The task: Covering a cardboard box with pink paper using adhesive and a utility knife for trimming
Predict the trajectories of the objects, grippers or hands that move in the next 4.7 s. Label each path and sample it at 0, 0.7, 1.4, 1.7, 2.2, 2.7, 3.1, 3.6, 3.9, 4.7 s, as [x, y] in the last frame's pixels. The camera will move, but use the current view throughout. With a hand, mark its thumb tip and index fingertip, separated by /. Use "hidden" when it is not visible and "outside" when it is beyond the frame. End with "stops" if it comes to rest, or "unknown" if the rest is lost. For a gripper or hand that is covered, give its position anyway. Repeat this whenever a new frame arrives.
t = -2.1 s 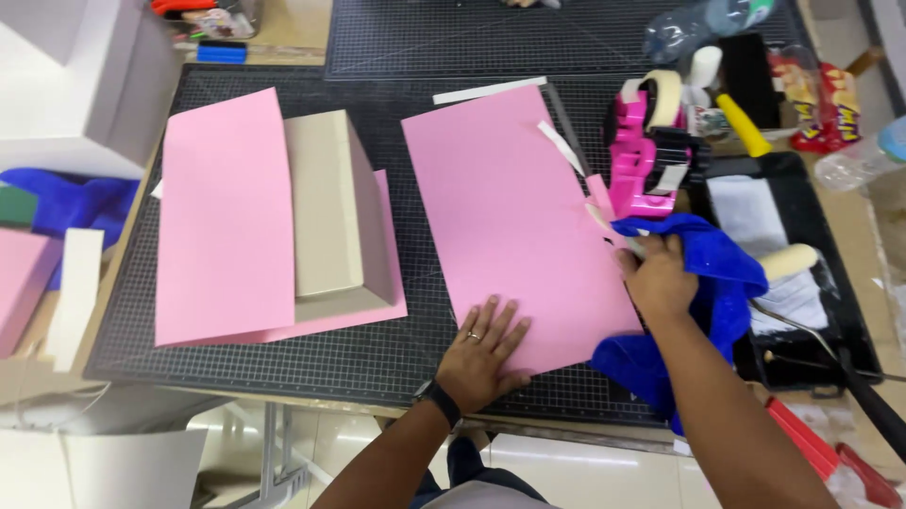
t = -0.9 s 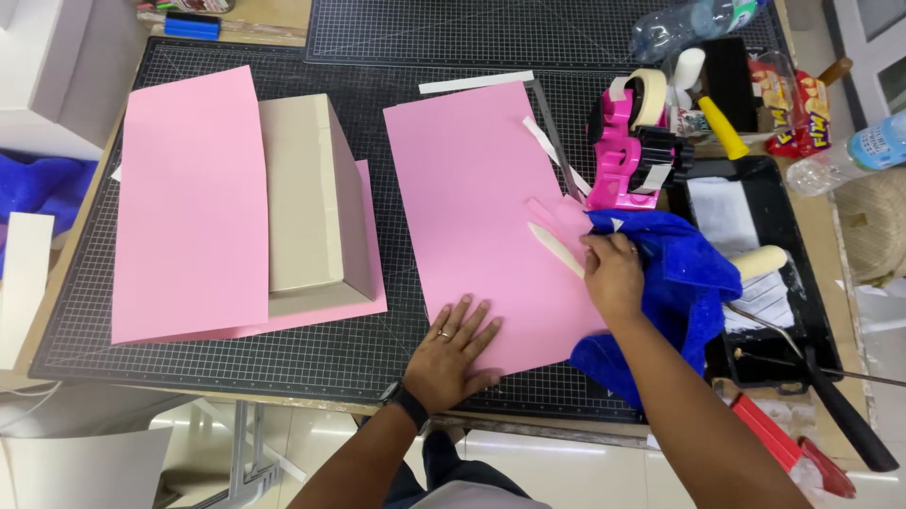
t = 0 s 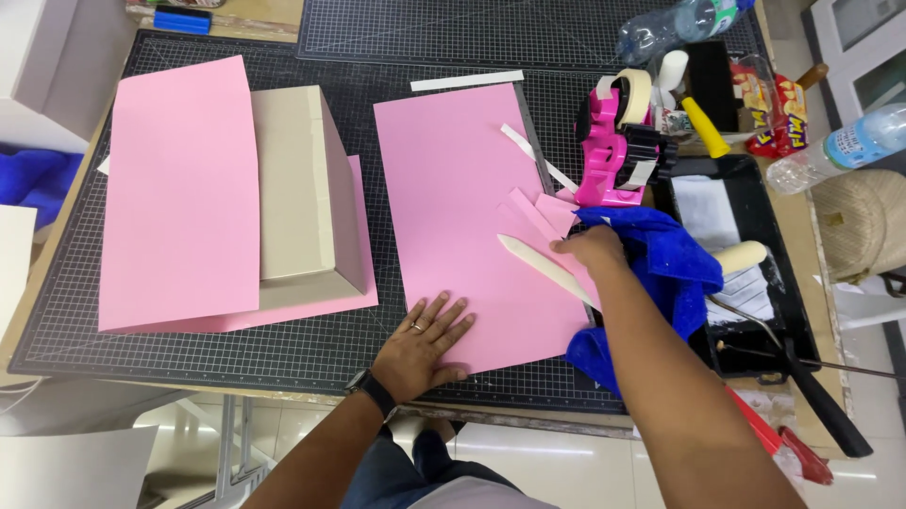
metal L-square ruler: [549, 195] [583, 228] [570, 230] [556, 235] [530, 242] [593, 202] [632, 126] [555, 153] [411, 259] [360, 263]
large pink paper sheet: [478, 226] [478, 226] [471, 228] [476, 230] [472, 231] [479, 227] [501, 226] [499, 225] [494, 215] [494, 215]
long pink paper strip: [538, 219] [581, 249] [559, 264] [552, 288] [565, 279] [578, 271] [577, 286] [542, 323] stops
left hand: [469, 381]/[475, 321] [484, 372]/[469, 292] [457, 293]/[423, 261] [459, 265]/[421, 244] [528, 291]/[519, 277] [443, 262]/[413, 247] [465, 252]/[438, 237] [462, 273]/[449, 247] [356, 396]/[378, 361] [235, 315]/[231, 253]
right hand: [555, 250]/[571, 244] [560, 222]/[564, 211] [565, 264]/[565, 235] [557, 310]/[559, 249] [524, 282]/[543, 243] [604, 226]/[601, 211] [608, 201]/[611, 184] [538, 216]/[536, 199] [415, 308]/[410, 295] [368, 315]/[374, 278]

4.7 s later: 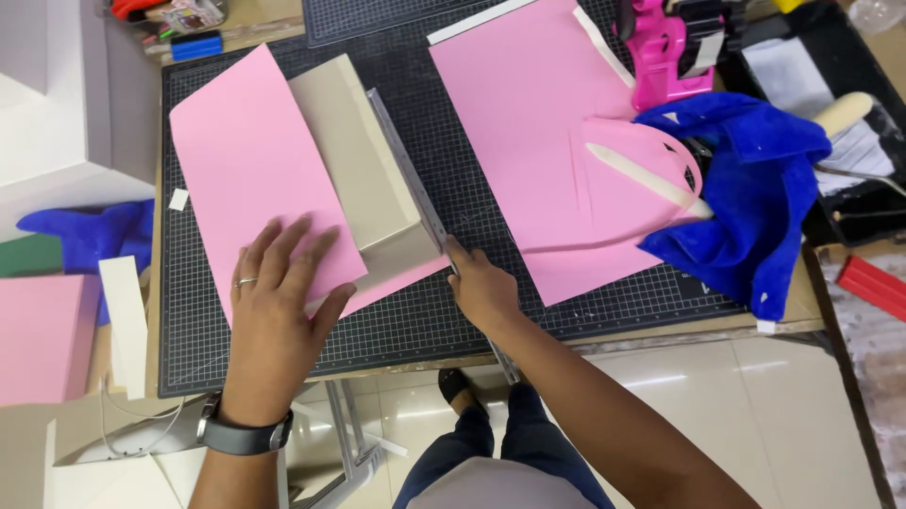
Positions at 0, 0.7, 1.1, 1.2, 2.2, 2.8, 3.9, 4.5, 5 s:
cardboard box with pink paper cover: [294, 184] [297, 191] [315, 192] [309, 190] [309, 190] [309, 190] [293, 191] stops
metal L-square ruler: [432, 223] [456, 209] [463, 246] stops
blue utility knife: hidden hidden hidden hidden [697, 135] [785, 149] [471, 303] [460, 308] [461, 302]
blue cloth: [743, 191] [743, 191] [743, 191] [743, 191] [625, 179] [654, 197] stops
left hand: [350, 287]/[332, 229] [340, 290]/[331, 231] [422, 280]/[395, 225] [484, 295]/[473, 241] [618, 235]/[628, 200] [419, 222]/[402, 158] [406, 240]/[413, 163] stops
right hand: [452, 273]/[448, 236] [476, 255]/[470, 219] [561, 220]/[580, 190] [696, 198]/[747, 180] [727, 148]/[729, 127] [802, 159]/[790, 165] [474, 333]/[477, 294] [465, 336]/[462, 297] [465, 331]/[463, 294]

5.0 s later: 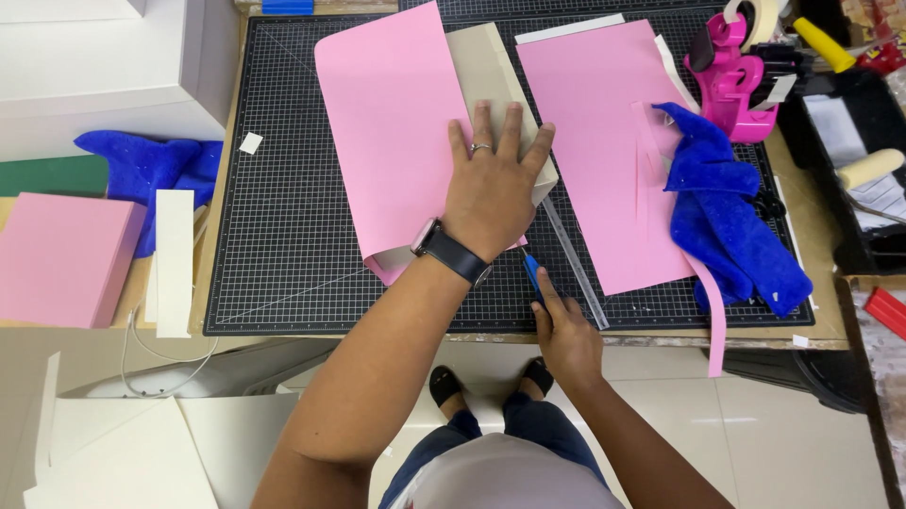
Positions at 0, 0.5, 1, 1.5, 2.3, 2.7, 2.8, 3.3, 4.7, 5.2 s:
cardboard box with pink paper cover: [428, 139] [428, 140] [435, 142] [390, 168] [402, 156] [402, 156] [403, 156] [400, 153] [408, 143] [301, 162]
blue utility knife: [537, 280] [528, 267] [607, 275] [597, 241] [429, 314] [420, 314] [420, 314] [420, 314] [610, 294] [621, 303]
left hand: [521, 198]/[548, 129] [521, 195]/[549, 132] [525, 190]/[552, 142] [350, 272]/[347, 243] [404, 238]/[364, 171] [402, 239]/[360, 171] [402, 239]/[360, 171] [402, 238]/[359, 171] [386, 253]/[319, 221] [302, 173]/[350, 110]
right hand: [536, 308]/[541, 272] [532, 305]/[532, 270] [592, 295]/[608, 263] [582, 263]/[590, 252] [454, 351]/[437, 320] [445, 350]/[428, 317] [444, 350]/[427, 317] [444, 350]/[427, 318] [592, 313]/[616, 315] [595, 336]/[618, 334]

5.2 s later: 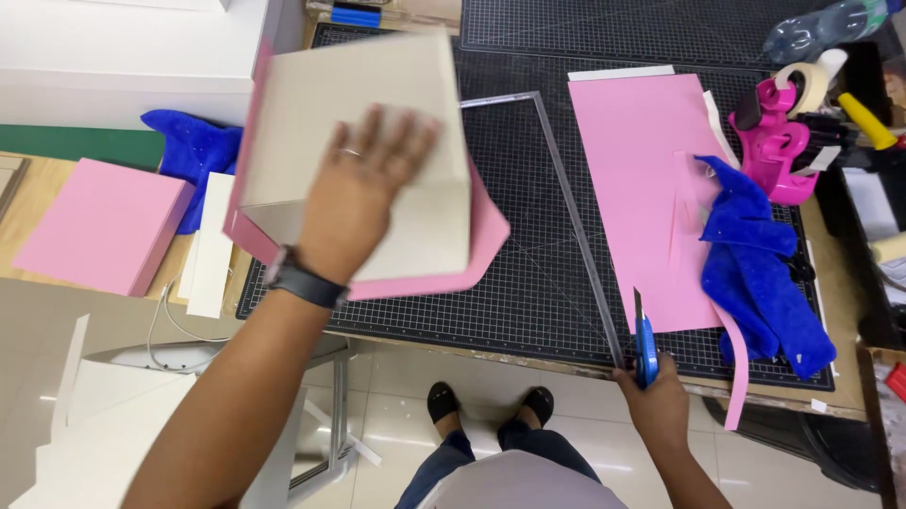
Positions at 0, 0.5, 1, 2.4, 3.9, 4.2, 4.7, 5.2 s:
cardboard box with pink paper cover: [361, 167] [416, 194] [410, 200] [423, 202] [431, 202] stops
metal L-square ruler: [578, 226] [587, 233] [623, 219] [533, 258] [514, 206] [508, 207] [505, 229] [504, 226]
blue utility knife: [646, 344] [661, 349] [693, 325] [557, 380] [548, 226] [548, 229] [531, 199] [514, 185]
left hand: [373, 180]/[431, 128] [465, 253]/[521, 220] [567, 345]/[564, 305] [499, 243]/[561, 215] [495, 168]/[478, 106] [484, 170]/[477, 107] stops
right hand: [616, 373]/[639, 373] [613, 378]/[635, 367] [658, 360]/[652, 322] [541, 411]/[542, 380] [529, 242]/[529, 235] [528, 239]/[529, 234] [527, 218]/[541, 186] [514, 218]/[519, 182]

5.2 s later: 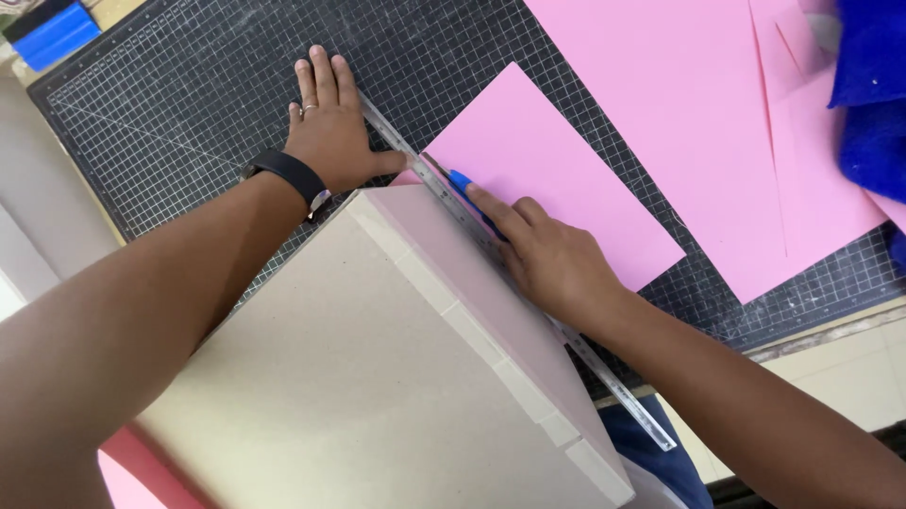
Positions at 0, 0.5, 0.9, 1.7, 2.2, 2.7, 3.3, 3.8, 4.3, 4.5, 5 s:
cardboard box with pink paper cover: [379, 361] [379, 361] [379, 361] [379, 361] [379, 361] [379, 361] [379, 361] [369, 349] [392, 325] stops
metal L-square ruler: [488, 238] [466, 219] [484, 246] [488, 246] [588, 387] [525, 298] [610, 208] [656, 360] stops
blue utility knife: [470, 195] [475, 202] [536, 279] [712, 356] [648, 225] outside outside [628, 403] [615, 398] stops
rectangular pink paper offcut: [555, 181] [555, 181] [555, 181] [555, 181] [565, 199] [731, 19] stops
left hand: [414, 162]/[339, 56] [417, 162]/[338, 55] [413, 162]/[338, 57] [412, 157]/[334, 57] [402, 285]/[327, 77] [619, 452]/[698, 433] [750, 361]/[839, 353] [606, 496]/[536, 430] [599, 459]/[537, 397] [598, 452]/[537, 393] [600, 445]/[536, 389]
right hand: [497, 245]/[475, 186] [509, 265]/[463, 196] [572, 339]/[528, 271] [694, 399]/[712, 346] [620, 282]/[670, 241] [783, 57]/[855, 22] [879, 272]/outside [636, 434]/[624, 376] [622, 422]/[611, 376] stops

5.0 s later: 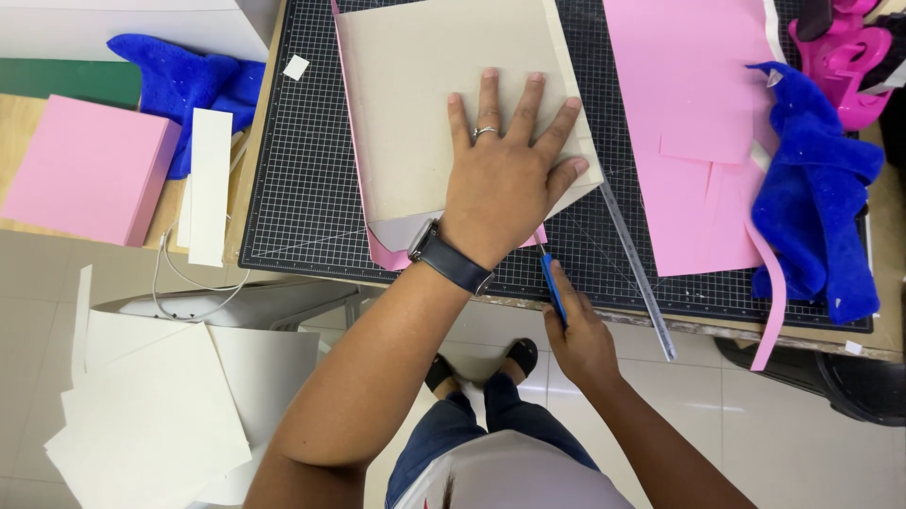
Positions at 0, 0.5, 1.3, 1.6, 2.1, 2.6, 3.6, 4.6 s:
cardboard box with pink paper cover: [464, 122] [463, 121] [466, 123] [461, 129] [409, 133] [382, 130] [443, 112] [445, 112]
blue utility knife: [553, 287] [553, 287] [550, 273] [558, 298] [642, 306] [567, 314] [456, 302] [454, 300]
left hand: [586, 164]/[576, 101] [586, 163]/[576, 101] [589, 164]/[580, 100] [589, 165]/[577, 101] [411, 188]/[478, 184] [287, 187]/[222, 159] [374, 156]/[292, 133] [376, 155]/[294, 130]
right hand: [548, 311]/[559, 264] [548, 310]/[560, 264] [550, 307]/[553, 254] [558, 326]/[560, 272] [628, 338]/[651, 282] [561, 346]/[571, 291] [464, 322]/[446, 281] [465, 320]/[444, 280]

